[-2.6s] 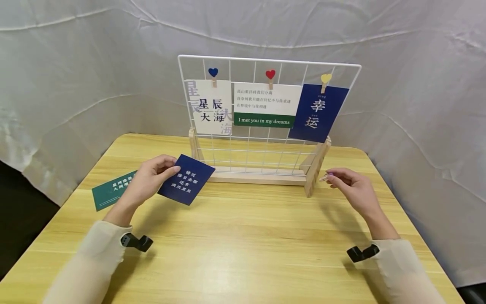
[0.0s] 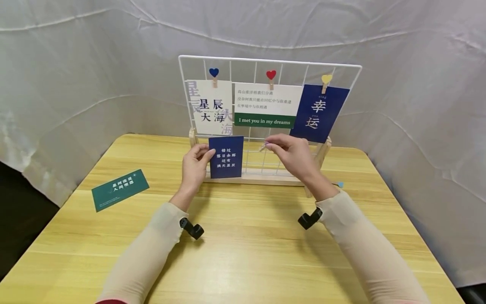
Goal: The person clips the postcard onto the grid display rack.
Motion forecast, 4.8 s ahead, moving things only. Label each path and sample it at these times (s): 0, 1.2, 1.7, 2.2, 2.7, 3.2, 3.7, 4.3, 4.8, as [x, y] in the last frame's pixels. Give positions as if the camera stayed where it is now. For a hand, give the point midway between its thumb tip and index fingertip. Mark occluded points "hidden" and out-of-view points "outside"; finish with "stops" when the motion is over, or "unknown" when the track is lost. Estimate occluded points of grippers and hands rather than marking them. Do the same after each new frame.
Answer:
purple heart clothespin: [265, 146] [243, 137] [239, 135] [236, 134] stops
right hand: [267, 143] [243, 133] [239, 131] [236, 131] [235, 130] [234, 130] [243, 135] [257, 146] [271, 153]

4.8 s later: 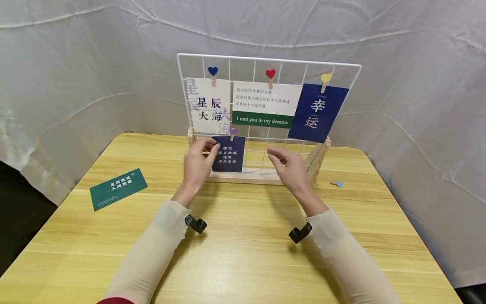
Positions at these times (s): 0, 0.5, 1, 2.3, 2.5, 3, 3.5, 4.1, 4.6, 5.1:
left hand: [219, 144] [230, 152] [229, 157] [188, 167] [180, 166] [162, 163] [149, 168] [128, 177] [118, 183] [117, 187]
right hand: [269, 153] [283, 158] [297, 166] [337, 169] [341, 170] [343, 177] [341, 180] stops

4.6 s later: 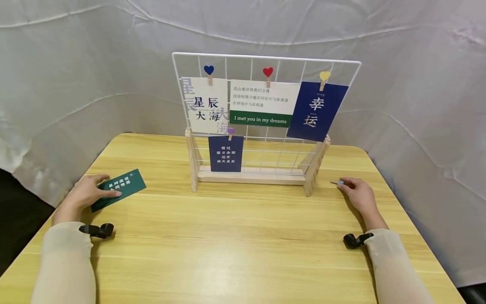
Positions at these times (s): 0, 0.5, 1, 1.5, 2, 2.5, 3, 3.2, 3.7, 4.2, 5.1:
dark green postcard: [118, 190] [117, 190] [118, 191] [122, 190] [130, 192] [135, 192] [142, 185] [147, 182] [159, 178] [167, 180] [185, 179]
light blue heart clothespin: [338, 182] [338, 183] [337, 184] [336, 186] [334, 186] [334, 186] [333, 184] [331, 184] [330, 179] [328, 177] [328, 173]
left hand: [116, 184] [115, 188] [115, 190] [120, 188] [125, 184] [129, 180] [133, 174] [138, 172] [149, 168] [157, 168] [176, 168]
right hand: [341, 181] [341, 182] [340, 183] [339, 184] [338, 184] [337, 185] [335, 183] [333, 182] [331, 178] [330, 175] [332, 171]

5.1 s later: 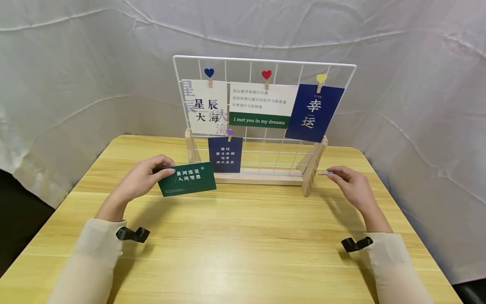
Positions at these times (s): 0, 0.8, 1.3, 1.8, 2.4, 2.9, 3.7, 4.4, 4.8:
dark green postcard: [186, 179] [212, 176] [224, 172] [236, 167] [245, 158] [251, 155] [261, 154] [266, 152] [267, 152]
light blue heart clothespin: [326, 173] [326, 169] [322, 165] [313, 161] [300, 154] [294, 150] [283, 143] [280, 140] [280, 140]
left hand: [176, 169] [206, 164] [216, 160] [227, 157] [236, 149] [242, 146] [254, 144] [258, 143] [259, 141]
right hand: [329, 172] [330, 166] [325, 164] [317, 159] [304, 153] [298, 148] [287, 141] [284, 136] [284, 137]

